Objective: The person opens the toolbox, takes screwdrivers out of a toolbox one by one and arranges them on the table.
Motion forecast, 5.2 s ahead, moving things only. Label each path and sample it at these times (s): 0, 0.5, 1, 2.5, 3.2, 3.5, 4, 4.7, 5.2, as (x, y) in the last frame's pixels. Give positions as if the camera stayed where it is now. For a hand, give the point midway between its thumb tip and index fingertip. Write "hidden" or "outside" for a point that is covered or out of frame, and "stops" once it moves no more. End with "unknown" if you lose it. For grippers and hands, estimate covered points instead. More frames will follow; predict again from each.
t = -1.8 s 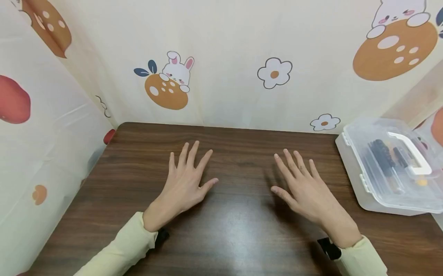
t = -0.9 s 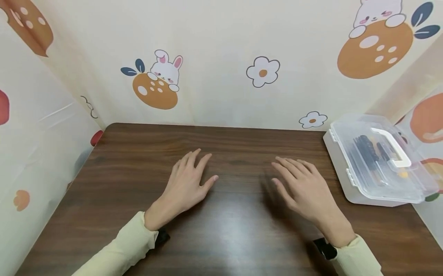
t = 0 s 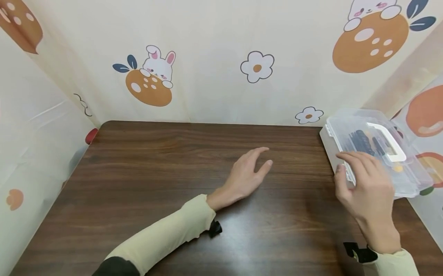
clear-lidded white plastic toolbox: (372, 155) (372, 155) (372, 155) (361, 155) (333, 158) (323, 159) (311, 162) (290, 164) (274, 167)
left hand: (271, 154) (308, 145) (339, 143) (357, 146) (323, 150) (312, 152) (297, 156) (274, 159) (255, 163)
right hand: (343, 160) (388, 156) (416, 158) (411, 166) (374, 167) (361, 170) (342, 175) (319, 178) (299, 183)

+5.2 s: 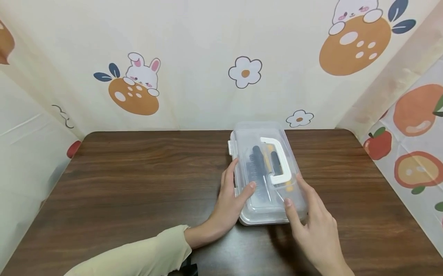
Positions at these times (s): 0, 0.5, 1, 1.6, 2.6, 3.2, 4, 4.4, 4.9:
clear-lidded white plastic toolbox: (266, 173) (250, 179) (240, 184) (228, 189) stops
left hand: (246, 170) (227, 176) (215, 182) (201, 188) (197, 190) (261, 244) stops
right hand: (292, 189) (274, 198) (264, 205) (264, 204) (255, 176) (256, 188) (255, 190) (255, 190) (257, 186)

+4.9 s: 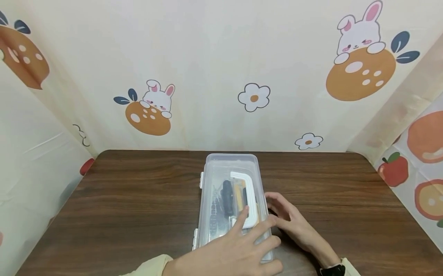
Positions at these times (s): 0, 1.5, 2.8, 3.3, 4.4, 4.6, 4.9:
clear-lidded white plastic toolbox: (233, 212) (233, 212) (234, 213) (230, 211) (226, 213) (224, 213) (218, 215)
left hand: (273, 274) (271, 267) (269, 267) (270, 266) (203, 260) (190, 261) (162, 258)
right hand: (266, 208) (266, 202) (263, 219) stops

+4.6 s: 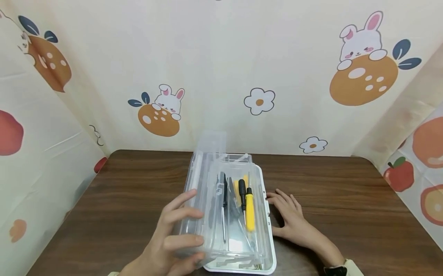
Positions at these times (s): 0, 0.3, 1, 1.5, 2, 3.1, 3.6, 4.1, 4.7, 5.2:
clear-lidded white plastic toolbox: (229, 211) (224, 212) (209, 213) (204, 214) stops
short yellow-handled screwdriver: hidden hidden (246, 221) (246, 221) (246, 221) (246, 221) (246, 221) (246, 221) (246, 221) (248, 230)
left hand: (198, 249) (173, 244) (130, 235) (125, 239) (134, 246) (156, 186) stops
right hand: (263, 219) (263, 219) (263, 219) (263, 218) (263, 218) (263, 218) (266, 217) (272, 194) (241, 222) (245, 234)

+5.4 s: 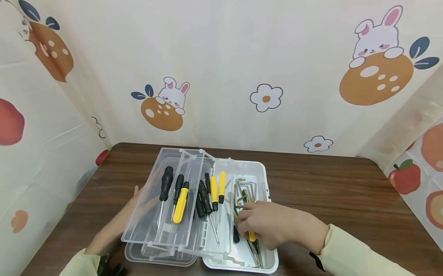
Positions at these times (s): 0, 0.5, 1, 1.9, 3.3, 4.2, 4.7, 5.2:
short yellow-handled screwdriver: (251, 232) (251, 235) (247, 232) (285, 197) (301, 218) (297, 222) stops
right hand: (254, 240) (255, 242) (246, 234) (275, 211) (291, 228) (284, 217) (264, 207) (236, 205)

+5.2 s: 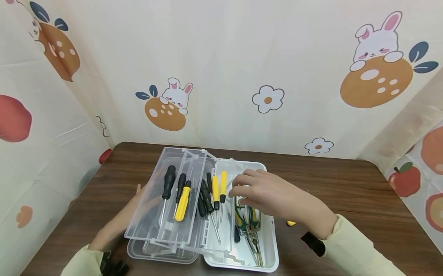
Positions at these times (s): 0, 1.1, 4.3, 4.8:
yellow-handled flathead screwdriver: (217, 204) (215, 202) (276, 195) (293, 193)
right hand: (237, 204) (217, 192) (291, 191) (306, 190)

